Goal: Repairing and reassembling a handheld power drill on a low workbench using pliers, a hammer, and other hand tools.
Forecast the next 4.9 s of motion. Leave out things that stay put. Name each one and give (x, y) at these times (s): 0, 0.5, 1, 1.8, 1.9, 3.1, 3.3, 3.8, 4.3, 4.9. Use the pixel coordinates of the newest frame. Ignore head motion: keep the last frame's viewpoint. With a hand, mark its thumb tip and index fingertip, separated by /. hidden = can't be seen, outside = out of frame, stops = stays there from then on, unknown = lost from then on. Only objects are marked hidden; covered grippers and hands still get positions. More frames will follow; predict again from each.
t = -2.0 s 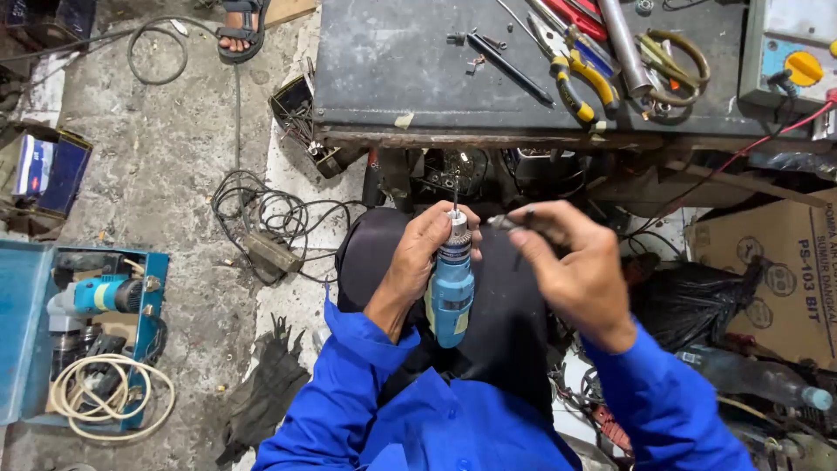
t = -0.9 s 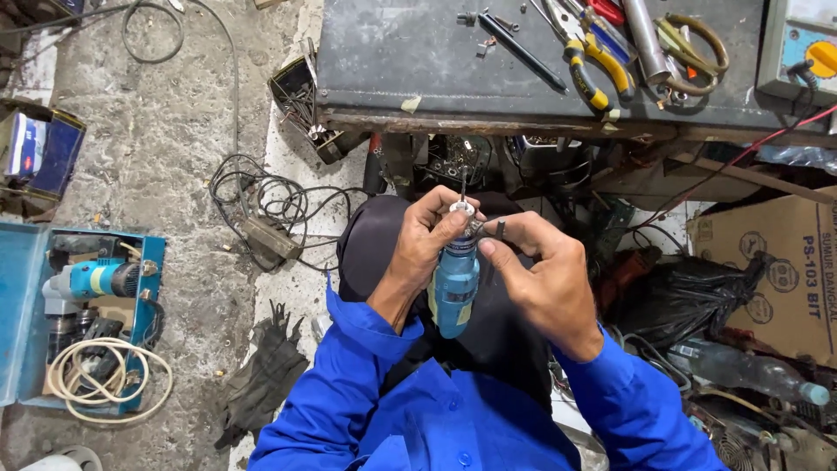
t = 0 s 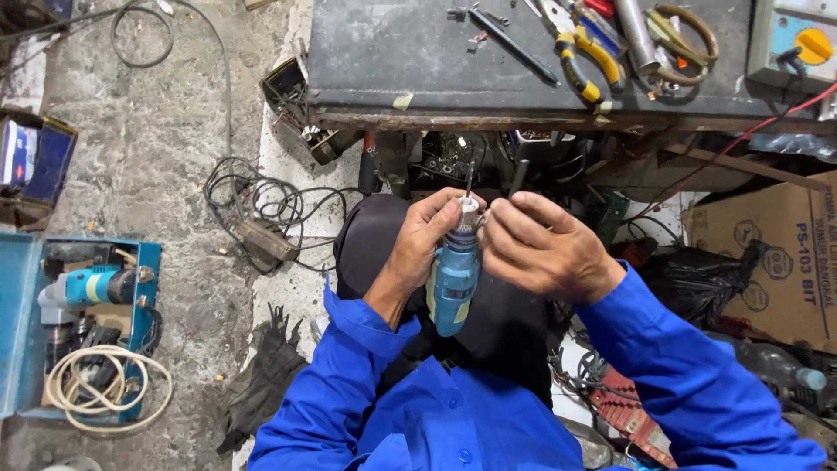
blue corded power drill: (454, 277) (461, 278) (462, 279) (467, 280) (471, 281) (469, 282) (466, 282) (455, 230) (337, 203) (346, 170)
metal chuck key: (507, 199) (708, 0) (711, 35) stops
thin drill bit: (469, 179) (483, 186) (485, 189) (722, 181) (732, 200) hidden hidden hidden hidden hidden
left hand: (457, 199)/(481, 198) (468, 235)/(493, 210) (485, 238)/(476, 224) (473, 236)/(497, 221) (484, 244)/(487, 214) (484, 238)/(481, 217) (474, 226)/(500, 223) (418, 251)/(450, 202) (268, 229)/(362, 172) (306, 194)/(314, 139)
right hand: (487, 231)/(485, 240) (711, 11)/outside (539, 150)/(538, 141) (779, 144)/(741, 159) (775, 172)/(749, 181) (551, 249)/(545, 241) (434, 321)/(494, 247) (425, 279)/(466, 197) (450, 329)/(411, 205) (428, 250)/(403, 214)

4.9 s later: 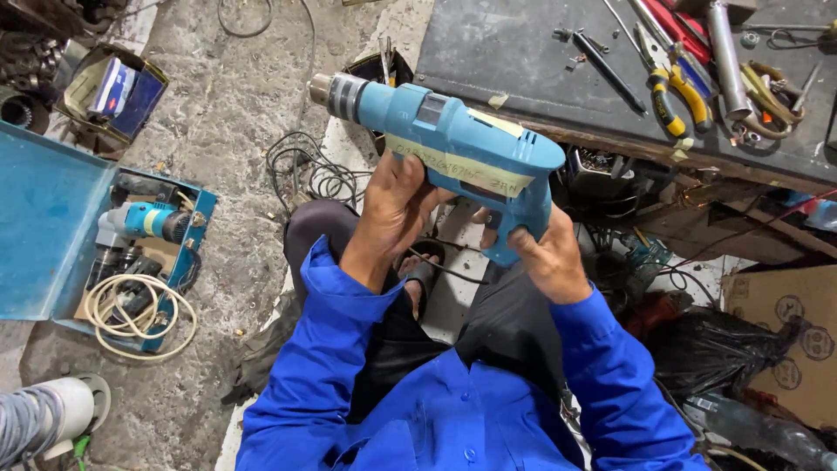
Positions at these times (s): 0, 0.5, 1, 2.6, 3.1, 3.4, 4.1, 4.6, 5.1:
blue corded power drill: (451, 141) (462, 138) (433, 119) (328, 134) (529, 184) (641, 226) (620, 128) (657, 20) (576, 74)
dirty beige power strip: (332, 211) (332, 211) (332, 211) (332, 211) (332, 211) (332, 211) (321, 208) (313, 195) (329, 200)
left hand: (412, 154)/(422, 112) (433, 164)/(427, 118) (441, 154)/(412, 102) (375, 176)/(329, 130) (509, 238)/(498, 159) (303, 135)/(313, 130) (313, 223)/(319, 227) (325, 182)/(300, 177) (429, 134)/(428, 95)
right hand: (513, 225)/(490, 193) (539, 204)/(492, 193) (535, 194)/(494, 186) (539, 256)/(563, 175) (560, 257)/(529, 206) (630, 256)/(623, 189) (645, 91)/(638, 75) (669, 50)/(652, 33) (542, 163)/(606, 117)

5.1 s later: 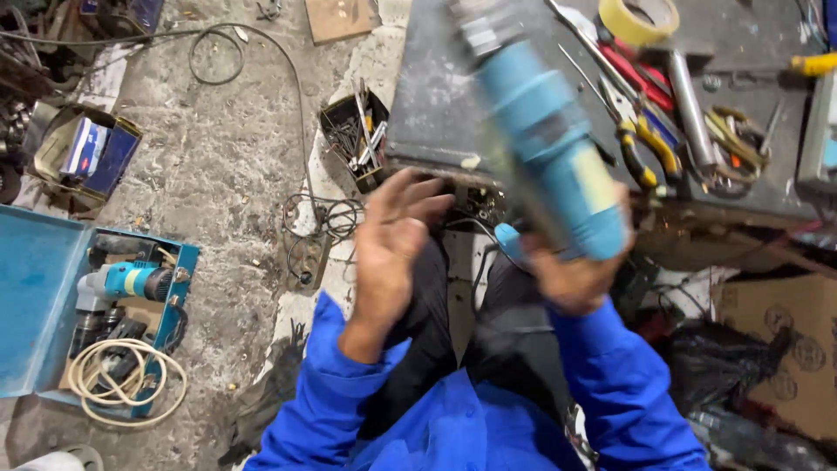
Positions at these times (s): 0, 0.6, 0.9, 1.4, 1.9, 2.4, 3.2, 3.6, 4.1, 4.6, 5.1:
blue corded power drill: (547, 144) (409, 265) (402, 269) (307, 273) (327, 307) (402, 350) (442, 414) (471, 423) (379, 306) (338, 252) (253, 277)
left hand: (406, 224)/(402, 176) (401, 265)/(442, 236) (387, 290)/(441, 248) (229, 267)/(351, 207) (277, 313)/(369, 255) (386, 357)/(442, 311) (437, 438)/(503, 347) (440, 470)/(508, 367) (365, 382)/(397, 219) (282, 279)/(374, 191) (167, 297)/(273, 170)
right hand: (522, 230)/(581, 184) (499, 301)/(525, 246) (557, 281)/(547, 245) (600, 321)/(594, 311) (709, 286)/(713, 284) (650, 382)/(630, 392) (578, 385)/(560, 389) (560, 406)/(522, 392) (483, 280)/(481, 285) (530, 343)/(513, 317) (453, 305)/(453, 304)

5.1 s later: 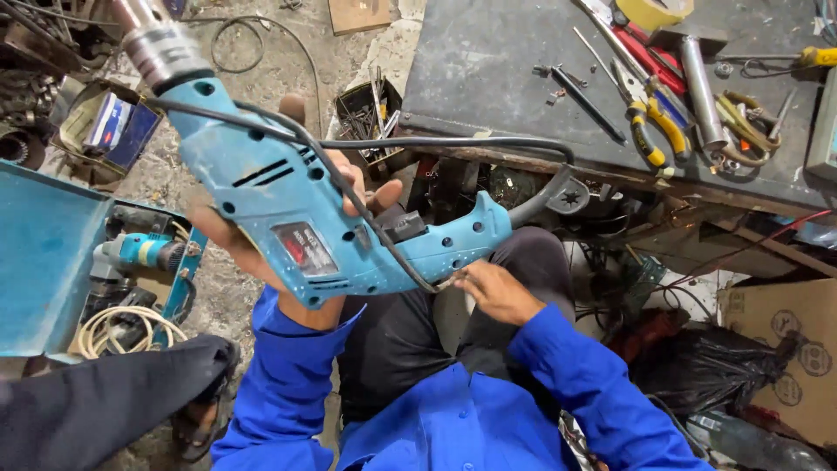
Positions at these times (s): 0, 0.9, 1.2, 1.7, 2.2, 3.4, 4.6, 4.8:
blue corded power drill: (272, 203) (130, 280) (148, 313) (253, 316) (256, 307) (258, 281) (286, 276) (310, 259)
dirty beige power strip: (329, 240) (329, 240) (329, 240) (375, 216) (332, 169) (369, 195) (356, 196) (356, 196)
left hand: (191, 211)/(297, 101) (20, 319)/(124, 189) (51, 339)/(137, 221) (193, 329)/(267, 269) (200, 324)/(273, 265) (213, 296)/(283, 241) (237, 285)/(294, 221) (255, 257)/(323, 204)
right hand: (458, 281)/(458, 282) (460, 282)/(462, 281) (457, 276)/(444, 261) (400, 259)/(416, 259) (389, 220)/(392, 226) (400, 238)/(411, 233) (430, 270)/(427, 259) (441, 336)/(434, 305)

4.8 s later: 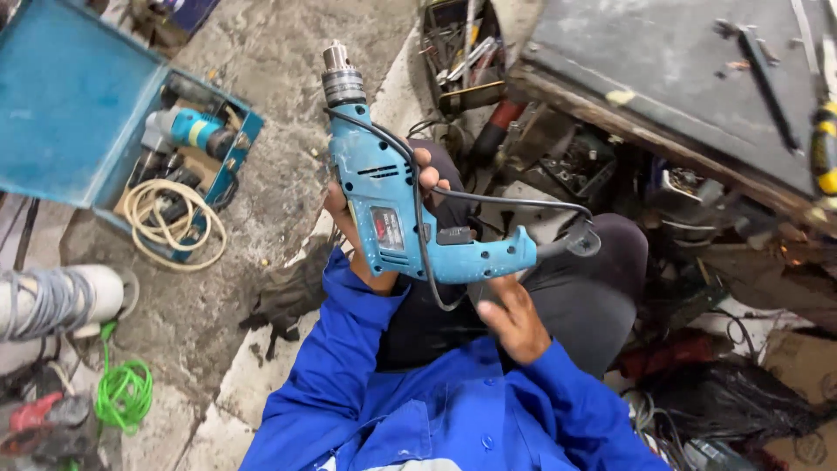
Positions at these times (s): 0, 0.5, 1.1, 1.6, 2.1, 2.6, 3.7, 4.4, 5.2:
blue corded power drill: (382, 199) (433, 197) (436, 263) (524, 315) (512, 231) (507, 209) (519, 210) (481, 194) (514, 242)
left hand: (325, 182)/(410, 140) (379, 167)/(481, 137) (417, 222)/(495, 229) (506, 343)/(587, 292) (475, 255)/(574, 169) (477, 224)/(534, 131) (485, 178)/(533, 116) (447, 152)/(503, 93) (490, 203)/(560, 141)
right hand: (482, 307)/(483, 274) (497, 311)/(489, 295) (610, 312)/(642, 286) (661, 226)/(663, 212) (672, 283)/(665, 249) (636, 309)/(624, 280) (556, 308)/(570, 275) (595, 379)/(574, 351) (610, 300)/(611, 280)

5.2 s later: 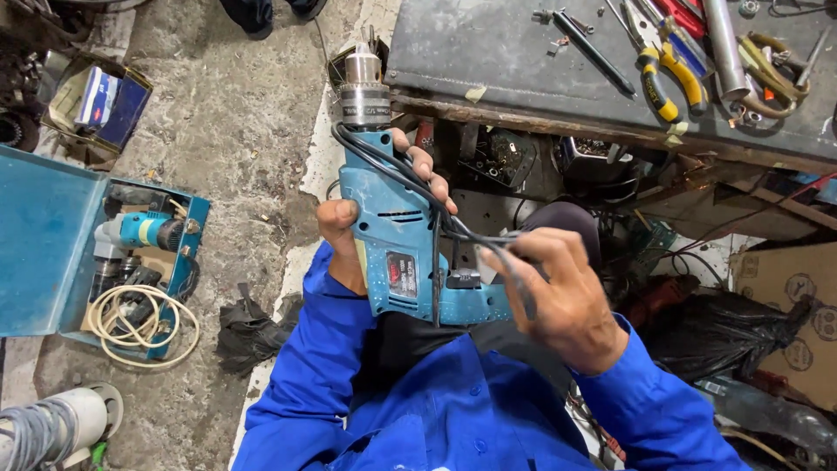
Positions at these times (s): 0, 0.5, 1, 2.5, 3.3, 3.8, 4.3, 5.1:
blue corded power drill: (392, 235) (386, 237) (388, 208) (398, 246) (387, 224) (425, 234) (440, 230) (445, 229)
left hand: (356, 208)/(403, 141) (343, 203)/(401, 143) (346, 185)/(375, 122) (362, 231)/(416, 154) (362, 182)/(388, 153) (433, 202)/(423, 167) (455, 203)/(436, 160) (404, 178)/(429, 154)
right hand: (502, 263)/(492, 245) (554, 309)/(535, 277) (638, 190)/(598, 179) (516, 268)/(513, 242) (551, 253)/(544, 248) (523, 255)/(517, 203) (474, 267)/(477, 204) (473, 267)/(478, 198)

